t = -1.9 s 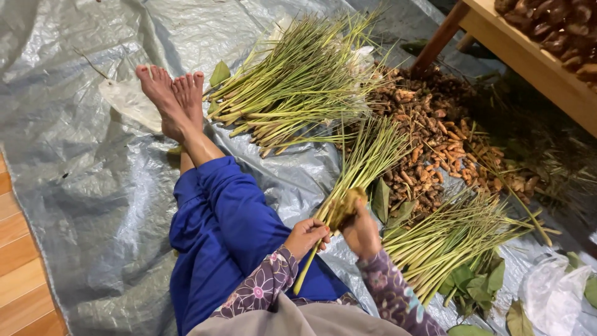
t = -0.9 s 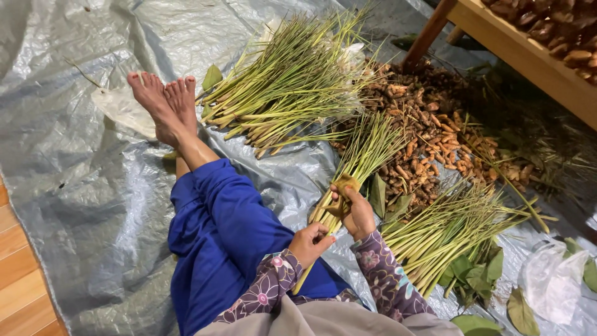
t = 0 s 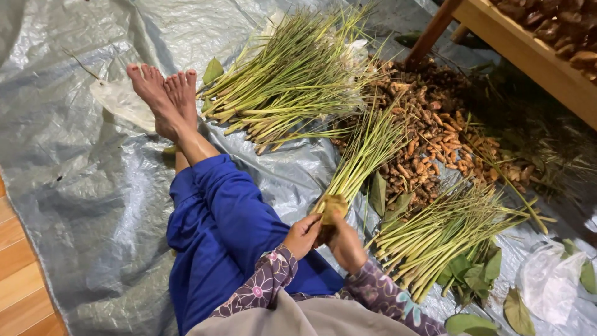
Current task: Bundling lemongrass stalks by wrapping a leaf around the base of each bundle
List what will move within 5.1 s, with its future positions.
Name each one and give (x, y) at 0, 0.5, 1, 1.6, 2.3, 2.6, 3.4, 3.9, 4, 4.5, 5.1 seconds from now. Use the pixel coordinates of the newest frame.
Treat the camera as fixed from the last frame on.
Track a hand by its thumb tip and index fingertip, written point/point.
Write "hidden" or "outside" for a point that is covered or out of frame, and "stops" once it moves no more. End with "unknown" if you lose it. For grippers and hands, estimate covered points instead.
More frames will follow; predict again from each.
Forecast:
crumpled yellow-brown leaf: (333, 209) (339, 200) (357, 185) (330, 202) (332, 202) (320, 210) (321, 219) (317, 209) (318, 210) (331, 195) (355, 176)
single lemongrass stalk: (343, 183) (347, 183) (347, 183) (345, 178) (335, 174) (318, 160) (325, 165) (335, 165) (337, 166) (345, 174) (355, 180)
left hand: (321, 223)/(325, 215) (322, 225)/(329, 215) (319, 225)/(325, 216) (317, 222)/(326, 213) (317, 217)/(320, 213) (315, 217)/(313, 217) (310, 218)/(318, 222) (317, 222)/(326, 225) (318, 224)/(325, 228) (323, 230)/(328, 229) (327, 238)/(324, 248)
right hand: (335, 210)/(324, 211) (332, 201)/(324, 200) (358, 182)/(345, 181) (322, 204)/(308, 205) (328, 214)/(330, 210) (329, 220)/(330, 218) (330, 208)/(323, 214) (320, 210)/(317, 216) (321, 208)/(320, 218) (329, 184)/(330, 195) (360, 170)/(357, 172)

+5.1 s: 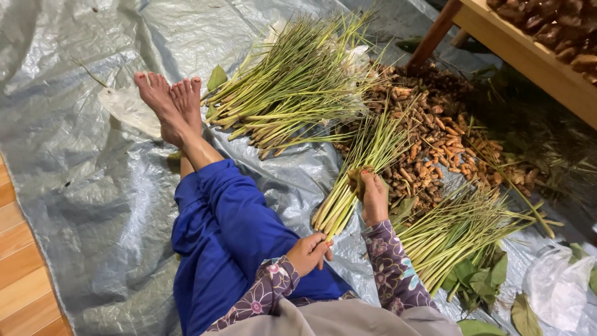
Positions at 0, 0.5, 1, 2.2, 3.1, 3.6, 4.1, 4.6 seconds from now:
crumpled yellow-brown leaf: (359, 180) (364, 174) (402, 188) (344, 213) hidden hidden (431, 286) (428, 288)
left hand: (331, 242)/(329, 252) (322, 250)/(325, 253) (320, 246)/(324, 250) (321, 222)/(317, 209) (323, 222)/(322, 212) (324, 223)/(322, 212) (320, 225)/(321, 215) (322, 225)/(324, 217)
right hand: (364, 174)/(361, 176) (374, 165)/(362, 164) (419, 191)/(407, 187) (347, 197)/(350, 208) (426, 248)/(432, 269) (428, 257)/(436, 271) (432, 266)/(432, 272) (432, 273)/(431, 282)

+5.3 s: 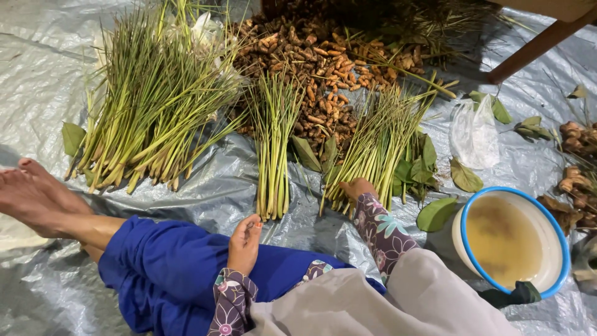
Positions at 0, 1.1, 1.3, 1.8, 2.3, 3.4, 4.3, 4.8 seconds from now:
crumpled yellow-brown leaf: (343, 195) (298, 249) (287, 243) (283, 210) (248, 209) (234, 203) (251, 198) (257, 187)
single lemongrass stalk: (367, 157) (316, 181) (302, 174) (273, 163) (248, 157) (227, 158) (248, 156) (255, 158)
left hand: (258, 225)/(258, 216) (278, 233)/(282, 237) (279, 235)/(280, 230) (267, 221)/(267, 216) (255, 218)/(257, 207) (258, 214)/(254, 207) (268, 220)/(265, 212) (274, 225)/(271, 217)
right hand: (337, 186)/(348, 193) (286, 228)/(296, 235) (274, 225)/(279, 229) (286, 191)/(275, 198) (243, 214)/(240, 209) (234, 189)/(232, 187) (251, 184)/(247, 185) (257, 173)/(253, 172)

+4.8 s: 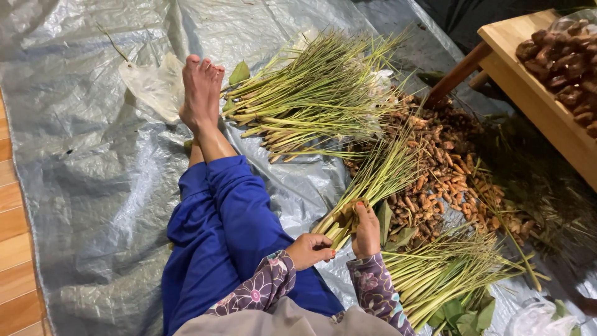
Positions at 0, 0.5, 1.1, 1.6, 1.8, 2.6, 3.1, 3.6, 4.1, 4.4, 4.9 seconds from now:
crumpled yellow-brown leaf: (349, 215) (347, 213) (327, 237) (330, 227) (341, 219) (360, 205) (332, 233) (332, 229) (352, 215) (360, 212) (350, 218)
single lemongrass stalk: (366, 193) (364, 196) (357, 193) (360, 197) (361, 197) (368, 202) (361, 199) (362, 201) (365, 205) (366, 212) (355, 224)
left hand: (334, 254)/(335, 245) (334, 255)/(334, 251) (323, 234)/(328, 237) (327, 242)/(329, 249) (328, 248)/(332, 253) (332, 260)/(330, 266) (327, 246)/(326, 252) (333, 251)/(331, 247) (334, 266)/(330, 260) (337, 269)/(329, 271) (337, 260)/(334, 267)
right hand: (359, 205)/(356, 202) (358, 205)/(353, 203) (331, 230)/(321, 234) (340, 218)/(337, 215) (352, 209)/(347, 207) (379, 197)/(366, 194) (332, 235)/(328, 227) (339, 223)/(337, 217) (360, 209)/(358, 204) (371, 202)/(363, 200) (358, 210)/(352, 206)

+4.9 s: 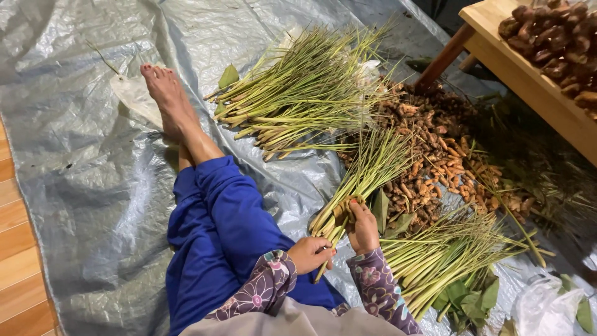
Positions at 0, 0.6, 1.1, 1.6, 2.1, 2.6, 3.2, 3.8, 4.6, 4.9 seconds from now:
crumpled yellow-brown leaf: (346, 210) (348, 204) (355, 199) (332, 228) (332, 230) (344, 218) (345, 209) (353, 202) (369, 191) (368, 199)
single lemongrass stalk: (351, 215) (349, 214) (353, 214) (339, 206) (343, 206) (350, 210) (358, 196) (361, 195) (362, 200) (333, 196)
left hand: (335, 251)/(332, 259) (333, 255)/(330, 263) (334, 259)/(329, 268) (326, 248)/(325, 256) (329, 248)/(320, 254) (332, 251)/(322, 259) (328, 249)/(320, 259) (325, 253)/(318, 263) (312, 249)/(319, 255) (314, 244)/(314, 236)
right hand: (353, 201)/(347, 198) (356, 194)/(350, 195) (366, 189)/(356, 188) (350, 222)/(333, 221) (333, 224)/(327, 224) (349, 209)/(343, 209) (351, 197)/(344, 198) (362, 191)/(352, 192) (383, 185)/(372, 180) (389, 195)/(374, 192)

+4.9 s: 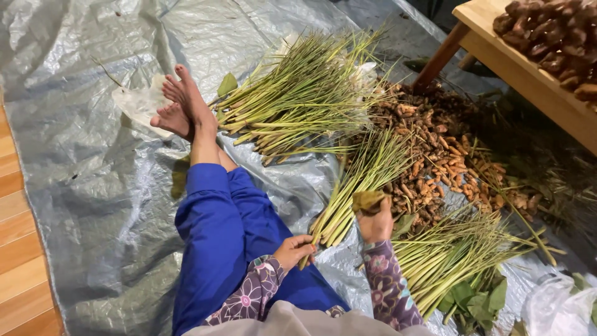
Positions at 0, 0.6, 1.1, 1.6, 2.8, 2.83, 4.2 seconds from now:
crumpled yellow-brown leaf: (368, 202) (324, 233) (335, 226) (342, 225) (333, 232) (333, 232) (324, 240)
single lemongrass stalk: (333, 199) (349, 195) (354, 198) (352, 197) (354, 201) (354, 201) (349, 202)
right hand: (389, 196)/(373, 194) (322, 230)/(323, 223) (333, 219)/(331, 216) (356, 219)/(348, 218) (335, 219)/(331, 220) (337, 218)/(333, 220) (324, 231)/(322, 229)

